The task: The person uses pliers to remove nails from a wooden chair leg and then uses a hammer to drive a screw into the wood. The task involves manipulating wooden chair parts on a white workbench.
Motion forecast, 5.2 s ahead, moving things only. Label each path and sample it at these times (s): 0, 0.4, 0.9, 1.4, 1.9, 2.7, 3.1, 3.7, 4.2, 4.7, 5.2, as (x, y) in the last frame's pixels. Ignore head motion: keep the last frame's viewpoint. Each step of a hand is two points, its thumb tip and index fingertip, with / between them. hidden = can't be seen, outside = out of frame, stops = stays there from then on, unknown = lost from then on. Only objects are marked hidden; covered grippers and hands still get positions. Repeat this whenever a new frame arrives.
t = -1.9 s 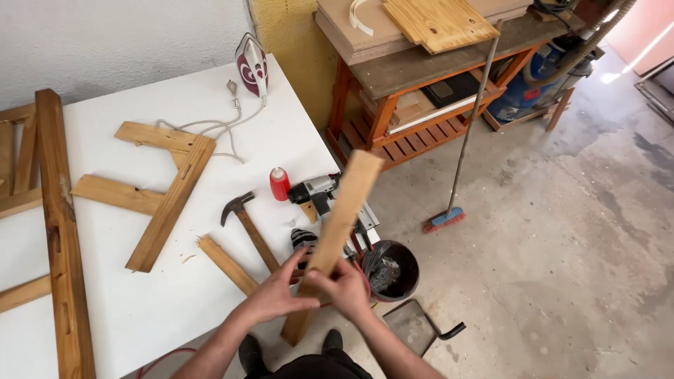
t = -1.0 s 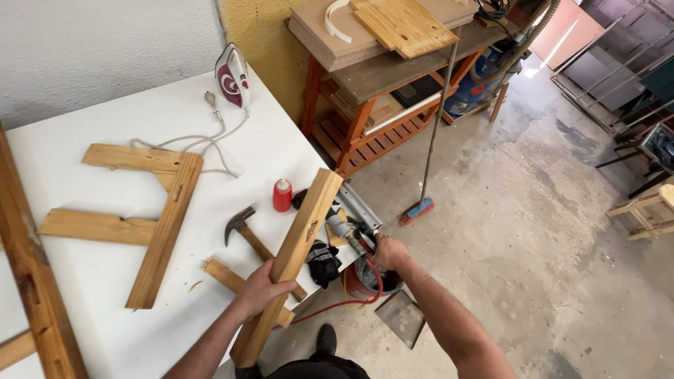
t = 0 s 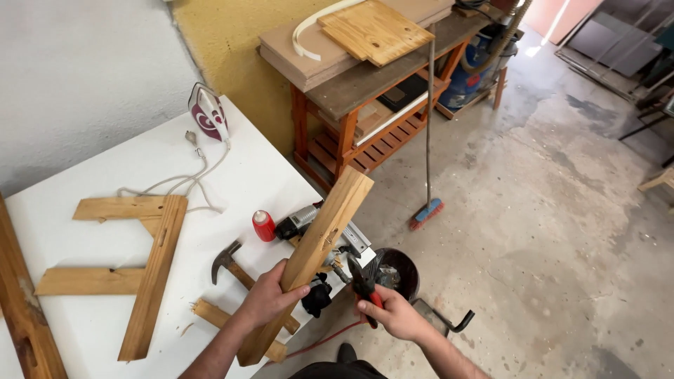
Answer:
wooden chair leg with mortise slots: (303, 264) (293, 282) (295, 285) (309, 280) (322, 264) (386, 247) (386, 250) (390, 257) (366, 253) (378, 257) (386, 248)
red and black pliers: (363, 288) (340, 307) (340, 315) (349, 278) (350, 284) (435, 274) (437, 271) (425, 283) (444, 277) (435, 271) (448, 261)
left hand: (309, 289)/(301, 271) (294, 308)/(295, 281) (292, 314)/(291, 290) (318, 290)/(321, 273) (331, 284)/(314, 264) (390, 260)/(380, 234) (390, 260)/(383, 233) (394, 280)/(385, 263) (382, 269)/(370, 249) (389, 272)/(379, 253) (395, 263)/(383, 247)
right hand: (358, 302)/(359, 305) (349, 320)/(340, 312) (350, 326)/(347, 335) (347, 281)/(356, 287) (338, 288)/(338, 298) (415, 272)/(410, 275) (414, 268)/(412, 273) (415, 272)/(401, 278) (433, 271)/(423, 272) (424, 269)/(420, 278) (433, 266)/(428, 270)

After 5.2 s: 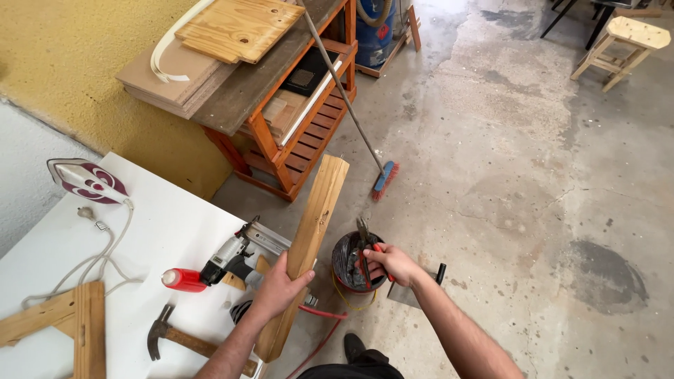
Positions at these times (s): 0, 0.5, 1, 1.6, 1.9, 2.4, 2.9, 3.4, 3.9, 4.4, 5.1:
wooden chair leg with mortise slots: (302, 258) (309, 250) (305, 247) (206, 316) outside outside outside outside outside outside outside
red and black pliers: (368, 246) (344, 253) (334, 255) (258, 303) (161, 372) outside outside outside outside outside outside
left hand: (313, 271)/(302, 256) (320, 268)/(301, 251) (318, 270)/(300, 252) (223, 340)/(205, 324) outside outside outside outside outside outside outside
right hand: (364, 252)/(362, 256) (348, 258)/(325, 261) (331, 256)/(319, 274) (256, 320)/(262, 326) outside outside outside outside outside outside outside

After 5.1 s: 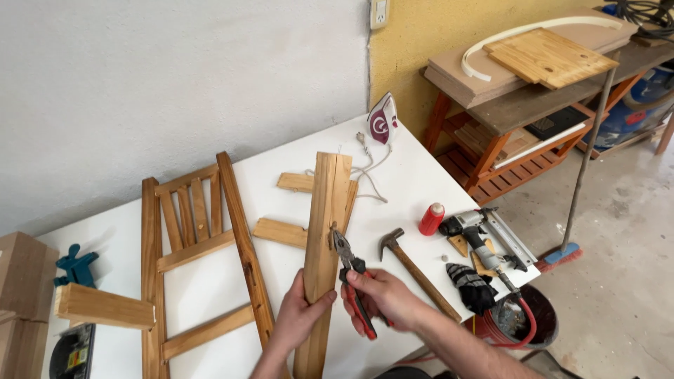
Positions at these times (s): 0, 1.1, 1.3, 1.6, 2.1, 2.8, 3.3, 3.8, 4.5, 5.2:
wooden chair leg with mortise slots: (320, 268) (339, 286) (347, 294) (351, 294) (388, 276) (442, 278) (453, 286) (444, 285) (434, 284) (464, 283)
red and black pliers: (354, 273) (395, 269) (389, 283) (400, 286) (571, 287) (582, 282) (527, 285) (521, 285) (489, 278) (576, 309)
left hand: (333, 291)/(325, 269) (343, 310)/(340, 275) (352, 314)/(350, 302) (358, 311)/(355, 295) (392, 304)/(386, 304) (455, 299)/(440, 279) (468, 304)/(448, 280) (456, 305)/(441, 284) (451, 291)/(437, 277) (477, 307)/(462, 281)
right hand: (347, 272)/(347, 299) (389, 286)/(400, 295) (381, 292)/(398, 296) (390, 291)/(400, 297) (570, 274)/(553, 279) (578, 275)/(566, 280) (533, 291)/(514, 305) (521, 288)/(507, 310) (480, 286)/(474, 280) (573, 294)/(556, 299)

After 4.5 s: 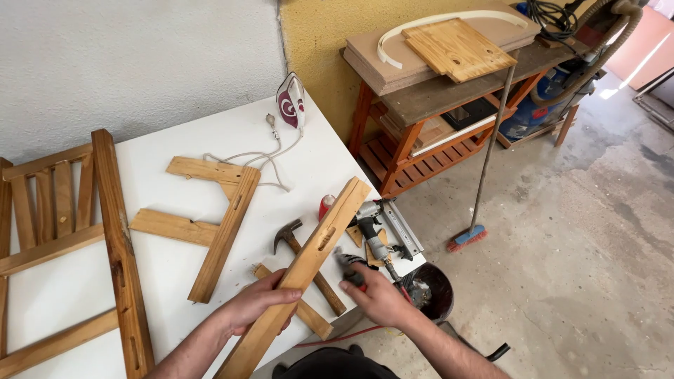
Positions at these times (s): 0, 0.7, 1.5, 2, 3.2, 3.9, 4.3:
wooden chair leg with mortise slots: (292, 284) (318, 283) (332, 283) (330, 284) (207, 308) (159, 312) (161, 318)
red and black pliers: (354, 274) (456, 292) (458, 291) (459, 287) (266, 262) (259, 250) (254, 259)
left hand: (301, 293)/(303, 274) (319, 309)/(323, 279) (336, 310)/(336, 278) (331, 313)/(338, 286) (246, 308)/(212, 241) (186, 303)/(200, 238) (189, 311)/(218, 256)
right hand: (340, 283)/(343, 275) (456, 278)/(441, 283) (457, 279)/(446, 285) (458, 277)/(447, 284) (218, 282)/(240, 255) (261, 259)/(261, 228) (257, 262)/(253, 243)

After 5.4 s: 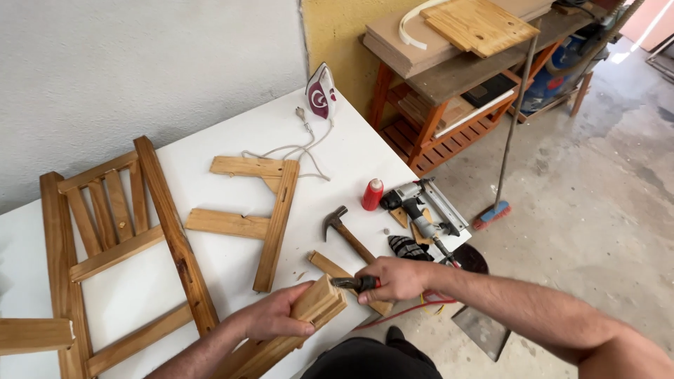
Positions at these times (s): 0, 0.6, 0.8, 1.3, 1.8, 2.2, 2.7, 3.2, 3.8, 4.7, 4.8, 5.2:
wooden chair leg with mortise slots: (281, 336) outside outside (320, 363) (286, 285) (300, 279) (339, 308) (308, 300) (281, 289) (285, 272) (281, 271) (291, 277)
red and black pliers: (361, 283) (397, 344) (404, 361) (415, 318) (504, 241) (497, 238) (472, 238) (373, 285) (334, 299) (331, 300) (326, 303) (336, 308)
left hand: (314, 331)/(331, 297) outside/(355, 357) outside/(367, 362) (356, 365)/(367, 318) (306, 294)/(287, 258) (322, 286)/(296, 253) (344, 279)/(332, 242) (310, 277)/(296, 235) (298, 284)/(275, 234) (304, 268)/(263, 233) (298, 271)/(255, 239) (288, 285)/(239, 258)
right hand: (359, 303)/(374, 296) (395, 368)/(414, 360) outside (418, 318)/(408, 341) (511, 224)/(497, 233) (503, 227)/(489, 228) (468, 226)/(456, 233) (371, 297)/(362, 310) (332, 309)/(342, 319) (317, 298)/(322, 316) (312, 300)/(316, 321) (326, 309)/(329, 332)

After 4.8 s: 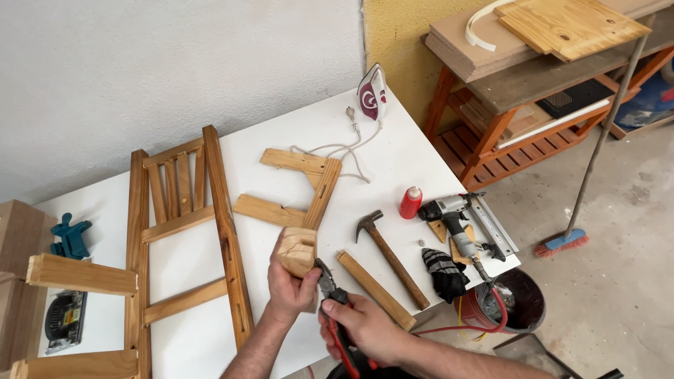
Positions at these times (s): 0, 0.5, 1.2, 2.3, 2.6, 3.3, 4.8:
wooden chair leg with mortise slots: (300, 268) (308, 275) (324, 280) (311, 273) (327, 265) (325, 265) (330, 292)
red and black pliers: (337, 307) (343, 315) (360, 299) (352, 325) (351, 318) (365, 303) (358, 267)
left hand: (316, 271)/(281, 234) (303, 283)/(263, 249) (338, 293)/(309, 258) (321, 291)/(287, 247) (322, 278)/(299, 231) (332, 272)/(314, 229) (305, 251)/(302, 235)
right hand: (324, 302)/(325, 323) (331, 314)/(332, 337) (358, 313)/(367, 311) (351, 318)/(341, 347) (353, 309)/(345, 337) (354, 309)/(358, 324) (336, 272)/(342, 271)

